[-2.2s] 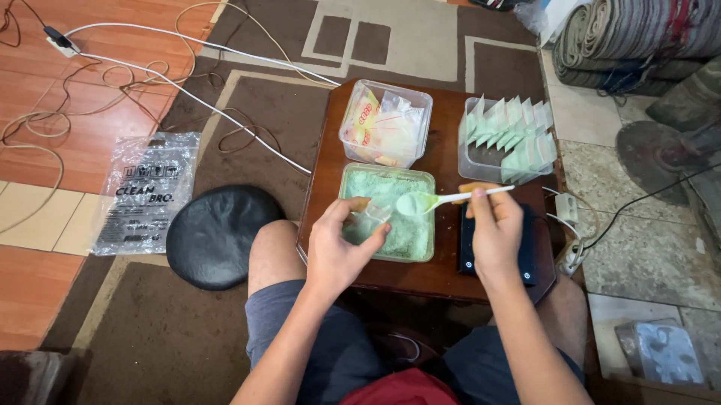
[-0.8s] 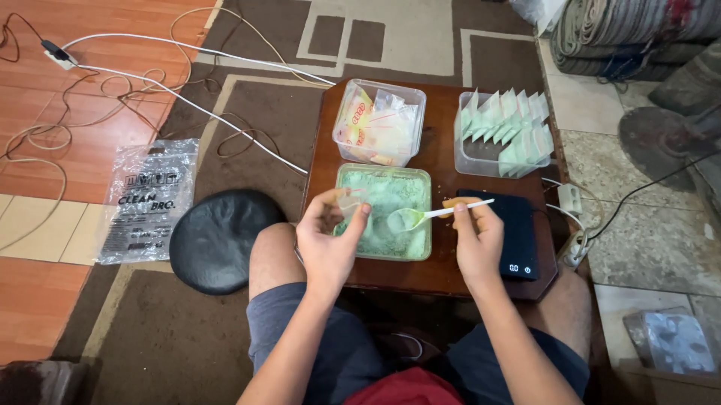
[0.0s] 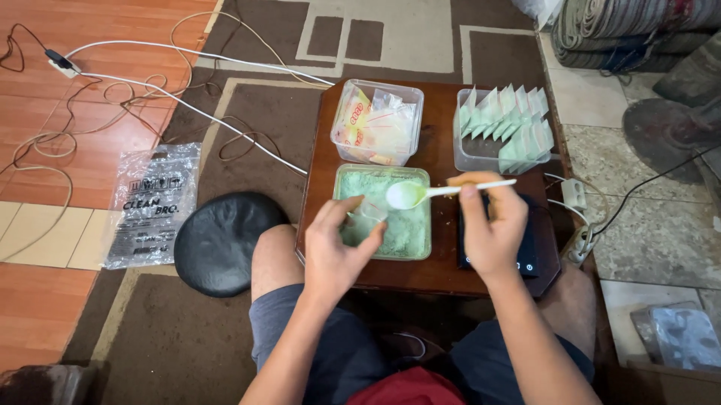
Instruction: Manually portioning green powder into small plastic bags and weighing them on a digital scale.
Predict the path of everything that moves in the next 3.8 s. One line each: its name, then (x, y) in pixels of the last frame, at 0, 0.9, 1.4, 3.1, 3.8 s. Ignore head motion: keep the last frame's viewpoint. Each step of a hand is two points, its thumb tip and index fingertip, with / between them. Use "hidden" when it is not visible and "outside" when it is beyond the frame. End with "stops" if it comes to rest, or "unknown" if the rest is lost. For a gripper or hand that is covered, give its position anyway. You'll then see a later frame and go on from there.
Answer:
white plastic spoon: (447, 190) (430, 216) stops
small clear zip bag: (364, 220) (342, 210) (354, 225) (343, 232) (341, 230)
left hand: (382, 228)/(362, 199) (351, 213)/(340, 199) (360, 226)/(345, 215) (354, 233)/(338, 220) (352, 232)/(333, 218)
right hand: (465, 185)/(452, 185) (687, 348)/(701, 339) outside unknown

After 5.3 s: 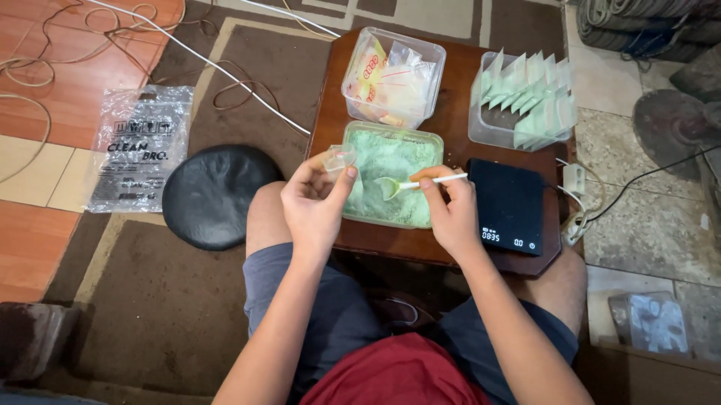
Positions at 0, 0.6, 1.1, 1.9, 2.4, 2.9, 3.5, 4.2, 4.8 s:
white plastic spoon: (418, 183) (466, 169) (436, 165) (443, 179) (465, 163) (457, 148) (428, 167) (437, 157) (423, 197)
small clear zip bag: (341, 165) (366, 180) (375, 185) (370, 171) (372, 172) (376, 175) (365, 171) (372, 178) (347, 149)
left hand: (360, 168)/(342, 153) (386, 187)/(367, 157) (397, 191)/(378, 158) (389, 175)/(368, 151) (391, 177)/(373, 151) (395, 183)/(378, 153) (384, 171)/(367, 149) (393, 183)/(375, 155) (373, 158)/(351, 135)
right hand: (424, 178)/(412, 181) (492, 162)/(471, 158) (445, 153)/(433, 158) (450, 172)/(439, 169) (488, 158)/(472, 153) (467, 144)/(456, 146) (437, 163)/(428, 161) (449, 152)/(439, 150) (429, 193)/(420, 192)

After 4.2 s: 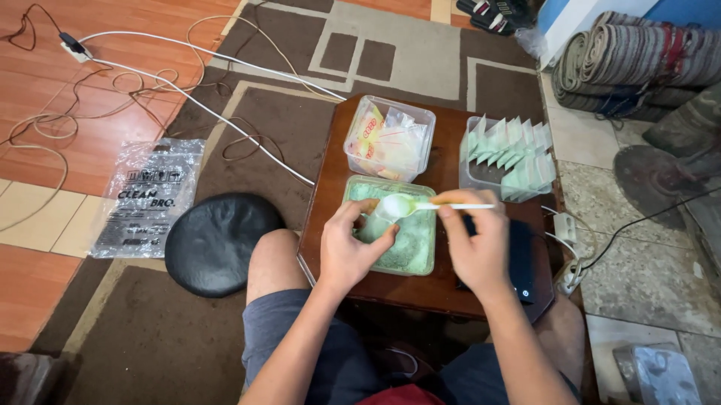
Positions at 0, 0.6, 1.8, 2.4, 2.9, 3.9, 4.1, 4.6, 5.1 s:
white plastic spoon: (434, 206) (422, 242) (462, 199) (452, 214) (425, 242) (453, 204) (448, 207) (442, 211) (425, 214)
small clear zip bag: (375, 224) (353, 199) (383, 227) (363, 213) (360, 219) (377, 226) stops
left hand: (395, 229)/(378, 203) (376, 206)/(357, 186) (399, 232)/(382, 205) (377, 213)/(360, 193) (373, 213)/(368, 202) (391, 229)/(373, 204) (388, 226)/(370, 203) (392, 228)/(370, 200) (397, 235)/(376, 200)
right hand: (445, 202)/(436, 200) (428, 239)/(419, 237) (484, 195)/(466, 194) (464, 209)/(452, 208) (434, 239)/(424, 236) (466, 199)/(450, 199) (460, 205)/(449, 203) (455, 207)/(445, 203) (433, 211)/(426, 207)

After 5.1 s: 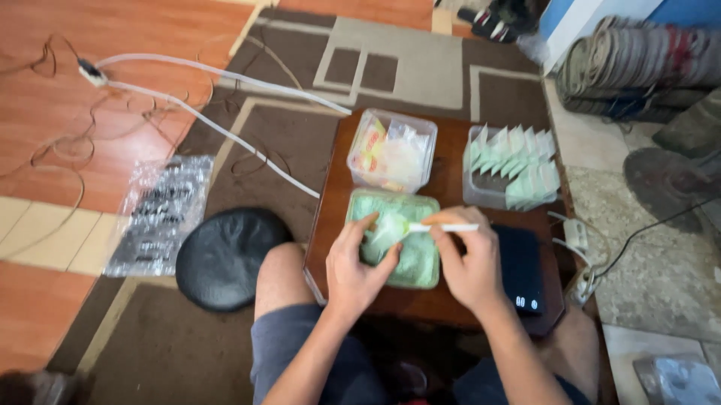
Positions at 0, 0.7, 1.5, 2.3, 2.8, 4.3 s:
white plastic spoon: (426, 227) (420, 254) (441, 225) (432, 235) stops
small clear zip bag: (380, 240) (376, 239) (384, 241) (371, 234) (380, 239) (420, 260)
left hand: (400, 249)/(377, 215) (391, 243)/(374, 217) (402, 252)/(376, 214) (394, 236)/(359, 202) (396, 241)/(366, 210) (426, 264)/(418, 267)
right hand: (434, 224)/(426, 221) (429, 247)/(417, 252) (456, 219)/(443, 219) (446, 233)/(449, 220) (441, 253)/(464, 221) (434, 254)/(429, 259)

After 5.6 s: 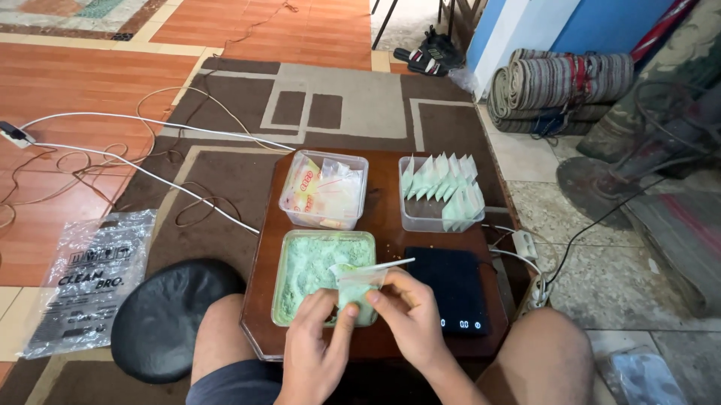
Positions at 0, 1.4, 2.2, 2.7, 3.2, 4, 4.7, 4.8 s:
small clear zip bag: (357, 292) (356, 291) (358, 294) (359, 299) (358, 303) (369, 304) (395, 298) (400, 299)
left hand: (356, 306)/(352, 309) (361, 307)/(351, 314) (366, 312)/(339, 320) (370, 316)/(357, 306) (374, 324)/(360, 290) (364, 296)/(367, 296) (397, 287)/(397, 286) (404, 284)/(406, 285)
right hand: (366, 292)/(364, 291) (361, 296)/(356, 286) (366, 293)/(361, 285) (364, 299)/(362, 284) (375, 292)/(370, 293) (384, 288)/(374, 283) (406, 277)/(400, 270) (408, 277)/(404, 272)

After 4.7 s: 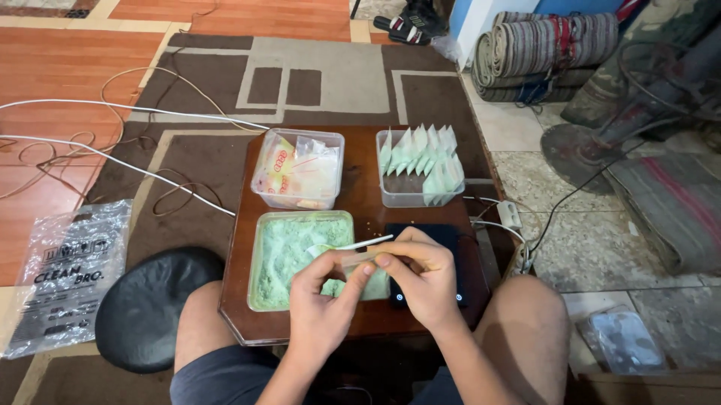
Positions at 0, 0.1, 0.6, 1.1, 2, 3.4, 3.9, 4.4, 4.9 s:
small clear zip bag: (367, 276) (372, 276) (427, 252) (436, 253) (422, 246) (353, 269) (302, 264) stops
left hand: (368, 264)/(369, 263) (374, 261)/(377, 262) (428, 237)/(425, 242) (413, 256)/(416, 231) (403, 366)/(382, 376) (359, 281)/(340, 255) (316, 275)/(291, 255) (304, 279)/(279, 263) (310, 278)/(279, 265)
right hand: (378, 253)/(372, 246) (380, 253)/(376, 249) (484, 208)/(473, 204) (496, 206)/(497, 196) (436, 228)/(436, 214) (401, 256)/(397, 230) (403, 246)/(399, 234) (400, 250)/(395, 240) (398, 253)/(393, 240)

